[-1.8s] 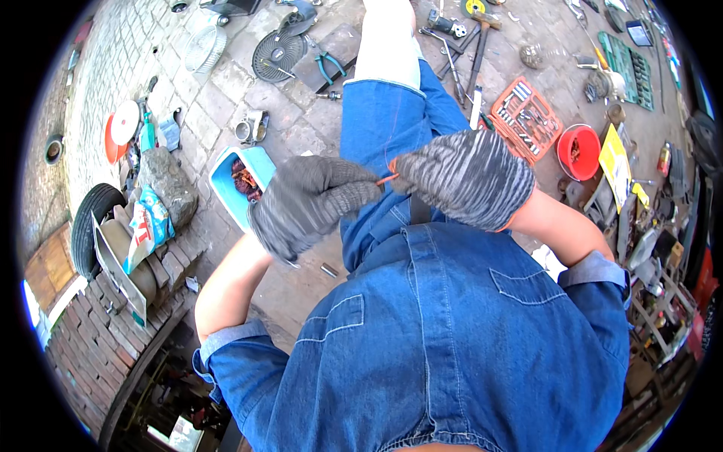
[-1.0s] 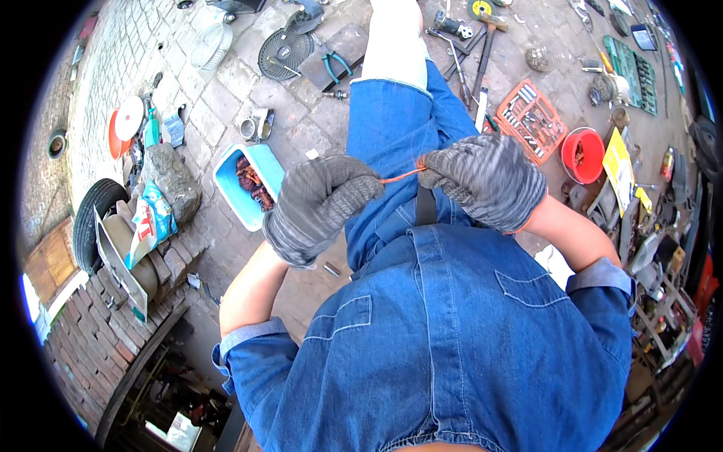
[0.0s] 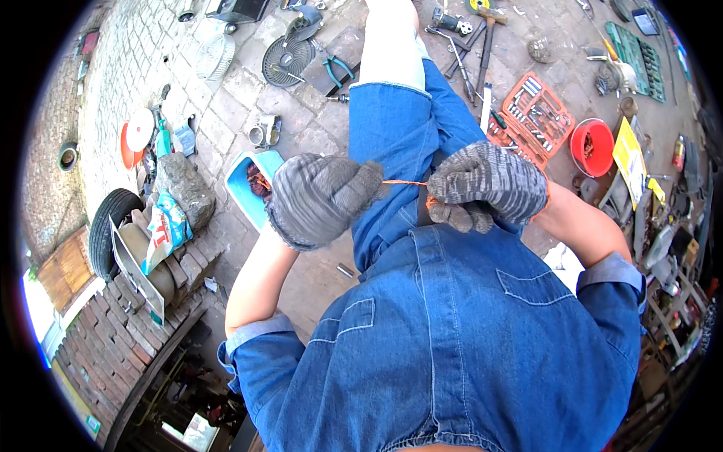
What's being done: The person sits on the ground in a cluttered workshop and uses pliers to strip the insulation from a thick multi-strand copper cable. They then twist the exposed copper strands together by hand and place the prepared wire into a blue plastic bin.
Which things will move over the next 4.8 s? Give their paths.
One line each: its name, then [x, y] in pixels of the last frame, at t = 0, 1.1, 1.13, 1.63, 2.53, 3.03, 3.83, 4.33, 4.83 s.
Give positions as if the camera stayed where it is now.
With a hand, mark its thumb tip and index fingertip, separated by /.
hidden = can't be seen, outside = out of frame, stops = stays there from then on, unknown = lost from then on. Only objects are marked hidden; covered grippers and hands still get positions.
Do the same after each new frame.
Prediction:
bundle of copper wire: [423, 189] [424, 147] [429, 145] [437, 172] hidden hidden [481, 131] [442, 108] [411, 85]
left hand: [369, 192]/[372, 172] [384, 160]/[388, 142] [382, 158]/[386, 141] [395, 170]/[411, 150] [435, 89]/[438, 54] [438, 84]/[440, 55] [459, 129]/[463, 102] [354, 115]/[348, 113] [354, 101]/[351, 111]
right hand: [439, 186]/[437, 208] [427, 175]/[424, 153] [435, 167]/[428, 152] [440, 154]/[426, 177] [500, 82]/[494, 91] [519, 89]/[492, 93] [496, 127]/[481, 134] [452, 79]/[428, 92] [427, 57]/[412, 85]

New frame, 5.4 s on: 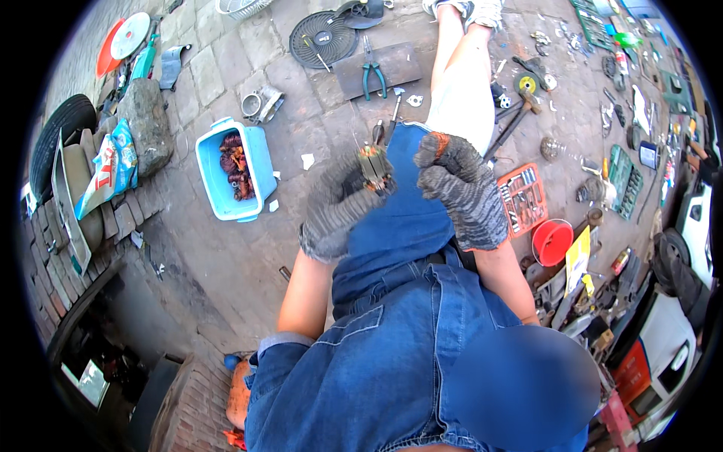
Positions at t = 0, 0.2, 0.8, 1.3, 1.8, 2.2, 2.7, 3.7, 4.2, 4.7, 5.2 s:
bundle of copper wire: [437, 144] [454, 178] [479, 251] [481, 262] [475, 255] [523, 251] [510, 275] [484, 249] [483, 238] [485, 226] [477, 233]
small motor armature with copper windings: [375, 167] [413, 215] [436, 284] [450, 296] [446, 289] [452, 294] [461, 269] [403, 261] [405, 260] [381, 241] [417, 251]
left hand: [377, 193]/[375, 154] [418, 251]/[409, 189] [436, 296]/[437, 256] [446, 317]/[447, 282] [447, 331]/[437, 265] [447, 306]/[455, 274] [455, 298]/[444, 248] [439, 279]/[434, 244] [443, 278]/[436, 239] [416, 244]/[407, 226] [443, 254]/[435, 234]
right hand: [433, 175]/[429, 147] [431, 226]/[442, 178] [443, 294]/[471, 251] [444, 305]/[474, 260] [449, 292]/[463, 252] [481, 286]/[506, 249] [492, 295]/[499, 272] [475, 266]/[470, 249] [476, 254]/[471, 238] [474, 233]/[474, 228] [455, 241]/[466, 234]

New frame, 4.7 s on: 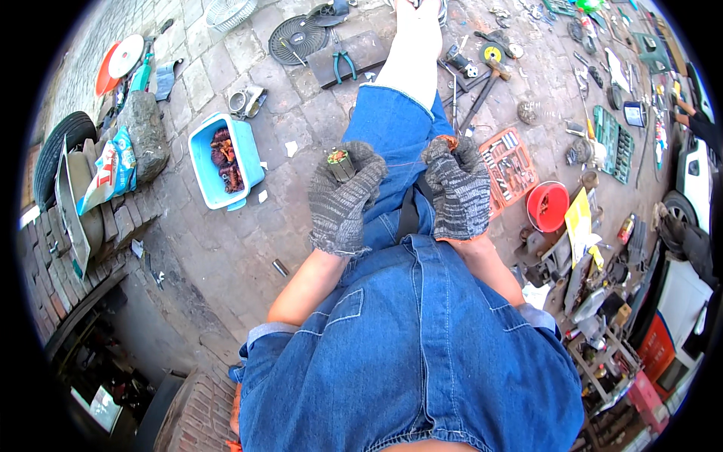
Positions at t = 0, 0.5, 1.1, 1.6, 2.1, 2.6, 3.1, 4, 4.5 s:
bundle of copper wire: [445, 142] [436, 149] [456, 129] [470, 123] [466, 127] [442, 148] [423, 168] stops
small motor armature with copper windings: [340, 165] [376, 169] [335, 169] [366, 163] [349, 171] [366, 190] [384, 188] [391, 183] [391, 191]
left hand: [376, 165]/[365, 151] [405, 173]/[393, 152] [368, 171]/[356, 148] [382, 172]/[372, 153] [373, 184]/[362, 159] [346, 200]/[393, 159] [387, 210]/[394, 157] [396, 201]/[393, 150] [395, 204]/[390, 166]
right hand: [435, 151]/[435, 147] [416, 160]/[426, 152] [445, 136]/[444, 132] [457, 124]/[456, 123] [458, 130]/[457, 126] [426, 170]/[429, 153] [388, 222]/[411, 174] [406, 195]/[413, 168] [405, 197]/[411, 169]

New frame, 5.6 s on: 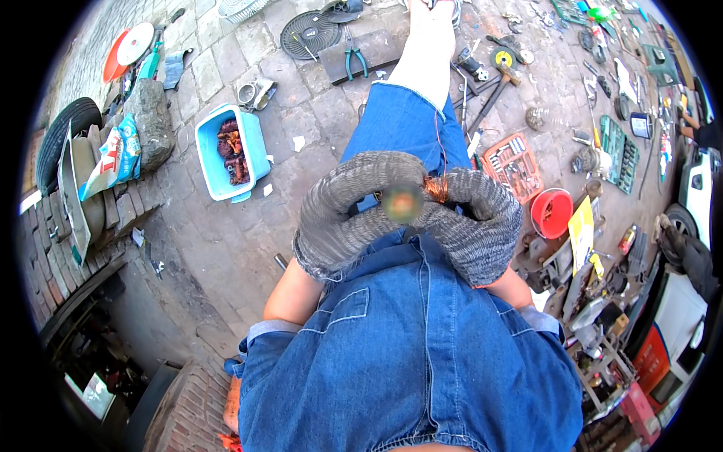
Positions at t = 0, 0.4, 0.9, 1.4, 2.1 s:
bundle of copper wire: [435, 188] [426, 190] [432, 179] [433, 173] [417, 152]
small motor armature with copper windings: [401, 203] [383, 207] [392, 189] [402, 183] [394, 165]
left hand: [412, 223]/[408, 174] [402, 226]/[403, 176] [408, 218]/[406, 166] [415, 213]/[405, 157] [404, 186]/[394, 139]
right hand: [415, 219]/[429, 188] [408, 229]/[421, 192] [419, 209]/[428, 180] [420, 200]/[427, 174] [407, 171]/[416, 155]

